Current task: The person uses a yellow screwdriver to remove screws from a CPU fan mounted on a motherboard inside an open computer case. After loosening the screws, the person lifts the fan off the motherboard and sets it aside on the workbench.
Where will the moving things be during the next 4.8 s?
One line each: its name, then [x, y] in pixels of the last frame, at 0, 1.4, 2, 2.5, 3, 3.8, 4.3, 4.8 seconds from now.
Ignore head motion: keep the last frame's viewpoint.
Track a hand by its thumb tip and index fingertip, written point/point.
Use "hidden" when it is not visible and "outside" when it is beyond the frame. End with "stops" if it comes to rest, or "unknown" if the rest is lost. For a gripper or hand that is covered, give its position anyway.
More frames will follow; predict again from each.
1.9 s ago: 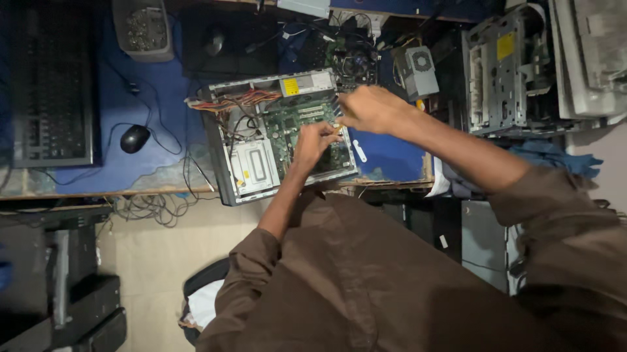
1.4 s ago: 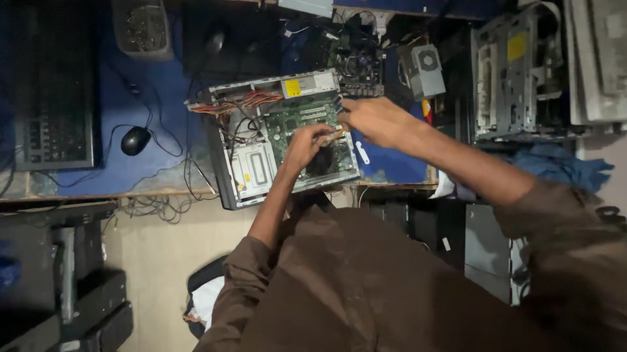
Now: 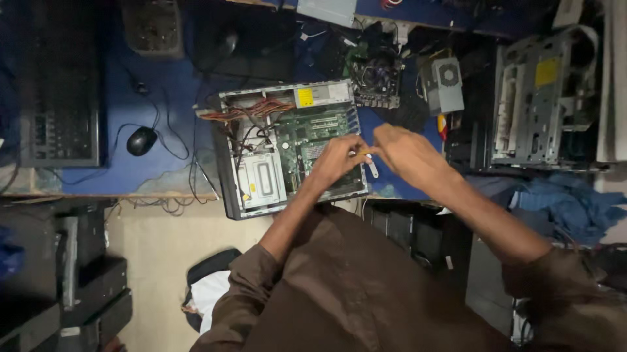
right hand: [374, 149]/[383, 142] [383, 159]/[375, 149] [373, 160]/[369, 151] [375, 154]/[380, 141] [374, 148]/[383, 140] [377, 153]/[383, 142] [375, 147]/[384, 138] [371, 153]/[379, 143]

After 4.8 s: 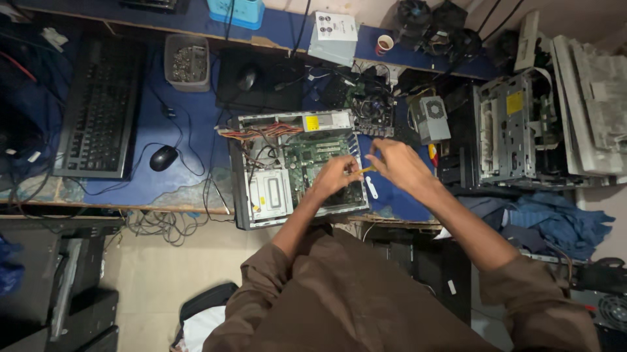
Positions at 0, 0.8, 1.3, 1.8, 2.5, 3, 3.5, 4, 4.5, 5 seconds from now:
yellow screwdriver: [364, 170] [358, 164] [359, 166] [359, 166] [361, 164] [361, 170] [332, 151] [216, 183] [228, 181] [233, 182]
black CPU fan: [340, 195] [340, 195] [340, 195] [340, 195] [340, 195] [340, 195] [340, 195] [322, 186] stops
left hand: [362, 179]/[356, 171] [352, 173]/[354, 166] [356, 176]/[355, 168] [353, 177]/[353, 170] [353, 177]/[352, 170] [353, 179]/[355, 173] [337, 168]/[341, 163] [255, 175]/[258, 172] [261, 180]/[262, 175] [264, 182]/[264, 177]
right hand: [370, 160]/[376, 153] [378, 164]/[377, 161] [367, 165]/[370, 151] [372, 164]/[372, 158] [370, 166]/[371, 156] [374, 168]/[367, 157] [365, 184]/[368, 178] [315, 201]/[331, 170] stops

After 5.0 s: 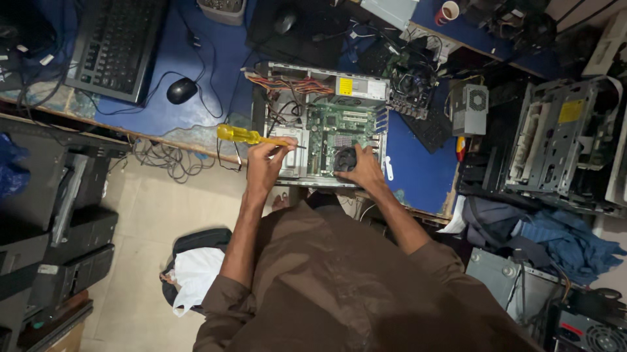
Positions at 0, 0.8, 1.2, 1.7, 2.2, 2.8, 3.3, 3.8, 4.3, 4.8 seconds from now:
yellow screwdriver: [259, 139] [266, 137] [270, 138] [328, 129] [344, 126] [360, 133] [359, 141] [359, 140] stops
left hand: [291, 146]/[292, 141] [296, 147]/[299, 142] [296, 149]/[300, 144] [332, 145]/[335, 141] [342, 146]/[344, 140] [344, 149]/[350, 144] [346, 151]/[350, 147] [348, 149]/[350, 141] [357, 154]/[353, 145] [360, 155]/[358, 145]
right hand: [336, 176]/[356, 146] [335, 176]/[355, 147] [335, 179]/[356, 146] [337, 177]/[356, 147] [362, 150]/[384, 125] [355, 124]/[368, 120] [380, 146]/[373, 137] [373, 131]/[376, 123] [369, 138]/[379, 127] [368, 138]/[373, 124]

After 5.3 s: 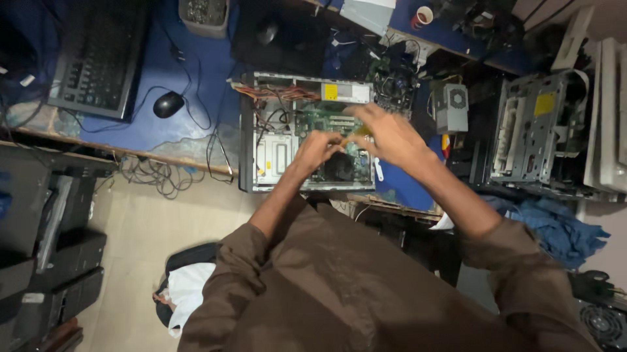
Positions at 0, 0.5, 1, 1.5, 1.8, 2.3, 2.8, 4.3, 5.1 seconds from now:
yellow screwdriver: [351, 137] [348, 135] [349, 135] [347, 136] [348, 139] [348, 135] [291, 120] [263, 114] [299, 106]
black CPU fan: [339, 167] [339, 167] [339, 167] [339, 167] [339, 167] [339, 167] [334, 162] [420, 162] [414, 167]
left hand: [341, 149]/[343, 143] [345, 148]/[349, 143] [337, 147]/[345, 139] [345, 149]/[340, 138] [343, 149]/[344, 144] [340, 146]/[343, 140] [300, 133]/[303, 127] [284, 122]/[286, 116] [318, 122]/[319, 117]
right hand: [354, 137]/[355, 115] [357, 138]/[358, 122] [362, 141]/[357, 124] [362, 138]/[356, 132] [352, 125]/[365, 121] [360, 137]/[352, 124] [333, 174]/[342, 138] [435, 159]/[419, 154] [407, 172]/[433, 161]

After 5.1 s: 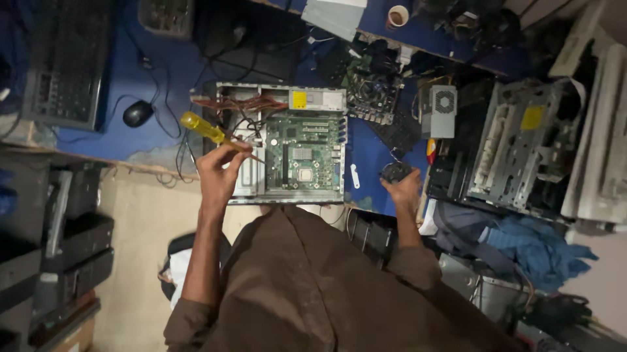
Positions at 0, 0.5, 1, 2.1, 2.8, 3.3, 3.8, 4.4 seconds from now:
yellow screwdriver: [220, 137] [176, 138] [188, 154] [383, 186] [417, 229] [411, 223] [403, 217] [299, 135]
left hand: [244, 153]/[246, 147] [205, 158]/[212, 156] [199, 178]/[206, 175] [249, 158]/[252, 152] [292, 152]/[299, 140] [291, 155]/[295, 147] [293, 156]/[296, 146] [249, 164]/[251, 157]
right hand: [382, 182]/[414, 170] [380, 172]/[413, 155] [327, 160]/[337, 143] [402, 162]/[393, 178] [437, 215]/[425, 232] [427, 207]/[416, 228] [422, 202]/[409, 220] [296, 135]/[303, 135]

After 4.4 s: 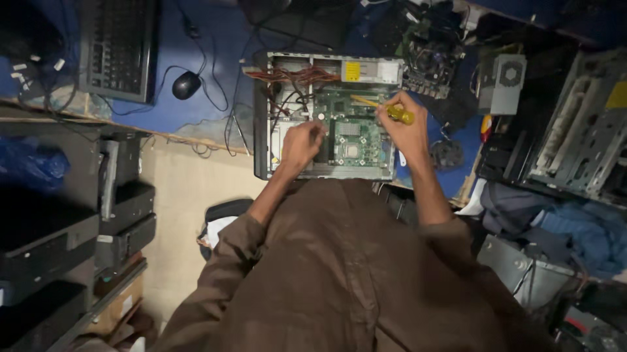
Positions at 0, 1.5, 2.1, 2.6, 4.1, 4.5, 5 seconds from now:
yellow screwdriver: [382, 108] [371, 94] [374, 90] [373, 93] [354, 80] [360, 80] [364, 88]
left hand: [319, 135]/[322, 128] [292, 130]/[292, 128] [292, 132]/[294, 128] [293, 132]/[295, 130] [345, 89]/[348, 72] [361, 89]/[357, 84] [364, 97]/[361, 88]
right hand: [380, 107]/[386, 107] [372, 91]/[375, 93] [374, 89]/[377, 90] [373, 89]/[377, 91] [350, 91]/[359, 76] [349, 91]/[356, 78] [368, 79]/[374, 73]

